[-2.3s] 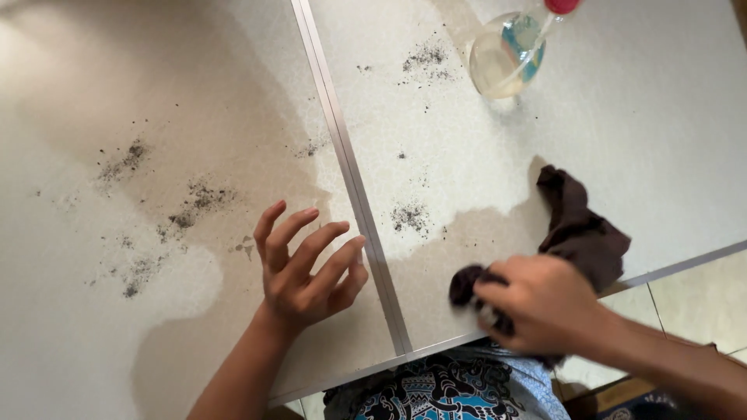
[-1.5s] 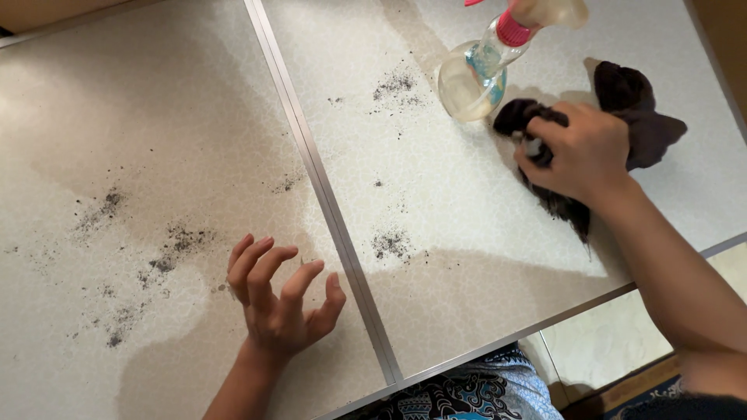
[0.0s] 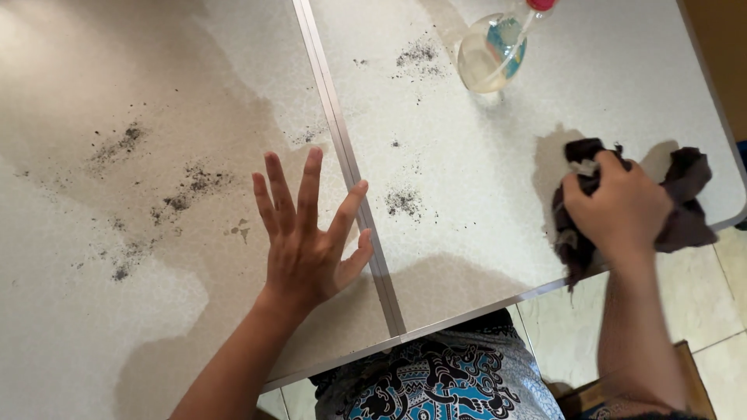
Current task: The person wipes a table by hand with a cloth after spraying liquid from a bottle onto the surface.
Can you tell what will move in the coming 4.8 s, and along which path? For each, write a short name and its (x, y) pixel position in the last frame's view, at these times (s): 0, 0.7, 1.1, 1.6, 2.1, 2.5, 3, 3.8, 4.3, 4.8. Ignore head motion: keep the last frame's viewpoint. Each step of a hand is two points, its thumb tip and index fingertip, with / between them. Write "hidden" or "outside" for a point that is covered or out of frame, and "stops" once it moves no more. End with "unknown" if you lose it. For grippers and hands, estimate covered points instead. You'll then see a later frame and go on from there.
dark brown cloth: (624, 210) (639, 192) (627, 209) (608, 202) (632, 239) (608, 238) (564, 232) (579, 208) (551, 182) (535, 212)
left hand: (364, 229)/(363, 189) (357, 223)/(356, 189) (360, 223)/(358, 193) (359, 222)/(357, 202) (361, 226)/(360, 206) (361, 226)/(359, 207) (352, 218)/(350, 204) (361, 223)/(360, 208) (373, 234)/(359, 195) (366, 232)/(353, 186)
right hand: (571, 178)/(594, 174) (650, 176)/(659, 150) (651, 193)/(674, 169) (577, 218)/(601, 181) (631, 233)/(630, 215) (574, 241)/(566, 223) (552, 235)/(555, 218) (562, 212)/(561, 197) (525, 189)/(527, 172) (533, 217)/(522, 204)

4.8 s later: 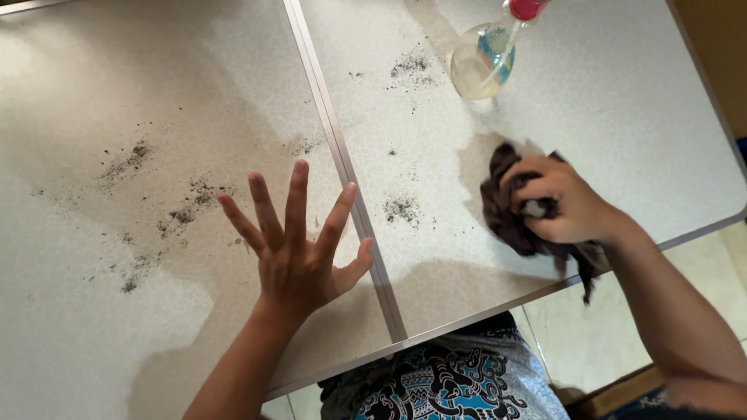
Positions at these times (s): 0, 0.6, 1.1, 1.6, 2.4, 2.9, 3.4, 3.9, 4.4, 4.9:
dark brown cloth: (535, 210) (574, 213) (555, 203) (551, 186) (535, 182) (521, 199) (509, 251) (526, 220) (515, 230) (515, 236)
left hand: (367, 236)/(353, 191) (358, 232)/(355, 191) (359, 229)/(360, 192) (358, 231)/(356, 196) (358, 233)/(359, 210) (355, 229)/(352, 218) (362, 241)/(361, 224) (370, 247)/(366, 243) (370, 247)/(355, 251) (366, 248)/(350, 253)
right hand: (533, 215)/(522, 203) (554, 214)/(557, 200) (521, 216)/(530, 203) (521, 191)/(523, 179) (510, 188)/(515, 174) (511, 212)/(507, 204) (499, 275)/(499, 262) (508, 229)/(508, 213) (489, 237)/(494, 213) (494, 247)/(502, 228)

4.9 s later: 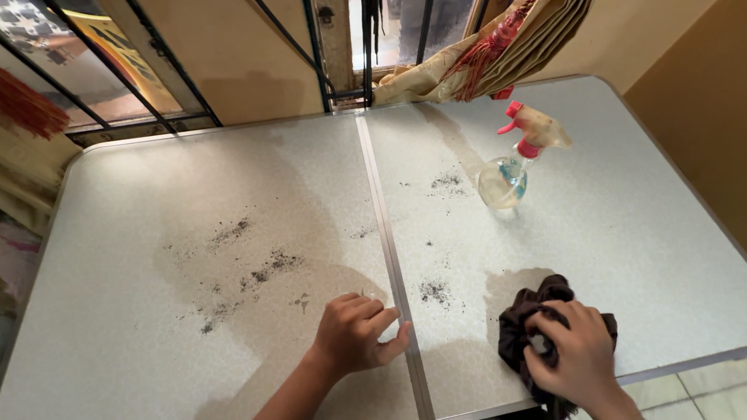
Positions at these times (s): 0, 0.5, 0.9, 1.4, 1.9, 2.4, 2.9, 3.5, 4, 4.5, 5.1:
dark brown cloth: (549, 335) (578, 323) (564, 305) (596, 345) (583, 276) (573, 331) (567, 272) (544, 274) (564, 307) (573, 303) (546, 365)
left hand: (403, 322)/(388, 325) (401, 319)/(392, 325) (400, 317)/(390, 316) (395, 311)/(386, 307) (397, 307)/(390, 305) (398, 307)/(392, 303) (399, 303)/(396, 296) (401, 304)/(397, 300) (400, 304)/(395, 301) (402, 300)/(396, 299) (404, 312)/(405, 305)
right hand: (527, 345)/(534, 326) (556, 320)/(564, 305) (537, 310)/(543, 289) (575, 370)/(575, 338) (558, 277)/(564, 261) (556, 347)/(559, 326) (543, 270)/(549, 253) (511, 277)/(513, 262) (534, 304)/(533, 285) (541, 304)/(552, 267) (515, 374)/(521, 354)

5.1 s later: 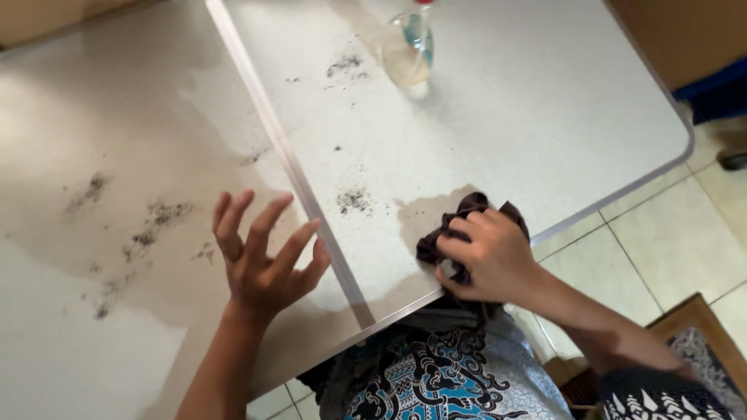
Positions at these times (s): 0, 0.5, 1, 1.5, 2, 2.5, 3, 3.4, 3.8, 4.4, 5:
dark brown cloth: (470, 245) (591, 137) (401, 274) (474, 233) (596, 161) (557, 171) (532, 35) outside (492, 3) (528, 156) (548, 192)
left hand: (314, 239)/(312, 230) (335, 252)/(330, 239) (327, 251)/(323, 239) (326, 249)/(325, 238) (443, 280)/(458, 269) (490, 260)/(499, 234) (490, 264)/(497, 237) (481, 250)/(489, 233) (473, 259)/(482, 239) (485, 267)/(483, 233) (494, 262)/(482, 241)
right hand: (443, 262)/(447, 241) (569, 117)/(587, 115) (383, 315)/(379, 293) (443, 245)/(446, 228) (570, 143)/(582, 139) (527, 167)/(538, 155) (502, 32)/(513, 20) (432, 13)/outside (452, 36)/(459, 1) (498, 166)/(499, 152) (521, 198)/(520, 185)

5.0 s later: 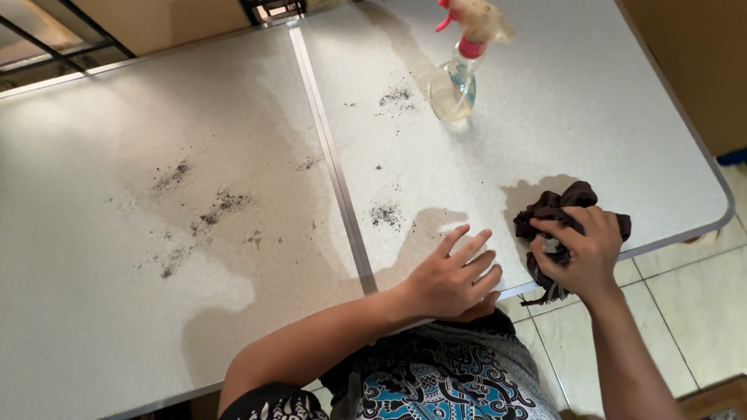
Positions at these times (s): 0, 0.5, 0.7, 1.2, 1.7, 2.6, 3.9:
dark brown cloth: (563, 233) (563, 232) (562, 228) (559, 222) (567, 219) (509, 159) (526, 136)
left hand: (497, 291)/(489, 269) (499, 294)/(488, 271) (497, 288)/(486, 268) (492, 286)/(485, 267) (490, 289)/(471, 286) stops
right hand: (536, 236)/(535, 223) (535, 232)/(537, 218) (535, 226)/(536, 212) (533, 220)/(534, 203) (549, 209)/(549, 197) (490, 169)/(488, 156) (502, 131)/(509, 120)

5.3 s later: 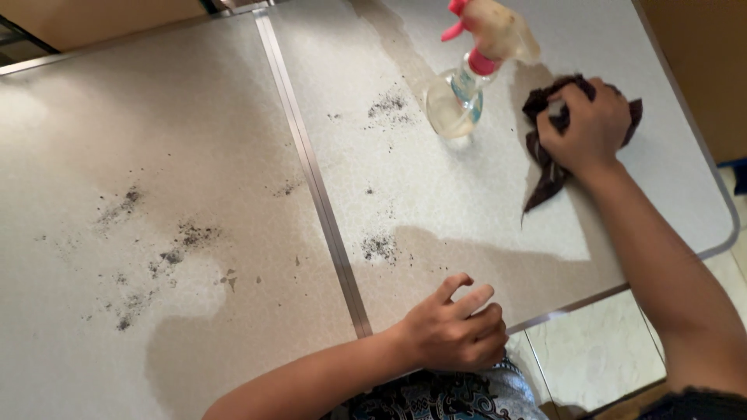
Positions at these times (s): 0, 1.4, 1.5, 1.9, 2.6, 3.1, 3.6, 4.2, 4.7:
dark brown cloth: (570, 128) (516, 114) (514, 129) (519, 176) (548, 228) (542, 189) (536, 182) (540, 177) (535, 184)
left hand: (509, 339)/(485, 327) (382, 280)/(381, 271) (383, 283)/(382, 274) (382, 290)/(381, 286) (388, 294)/(385, 291) (389, 299)/(387, 295) (393, 301)/(388, 298) (393, 302)/(386, 300) (389, 296)/(386, 294)
right hand: (548, 117)/(557, 110) (477, 101)/(475, 86) (481, 127)/(478, 111) (500, 190)/(495, 175) (513, 218)/(523, 205) (491, 201)/(511, 165) (483, 197)/(506, 152) (487, 195)/(507, 145) (489, 190)/(510, 162)

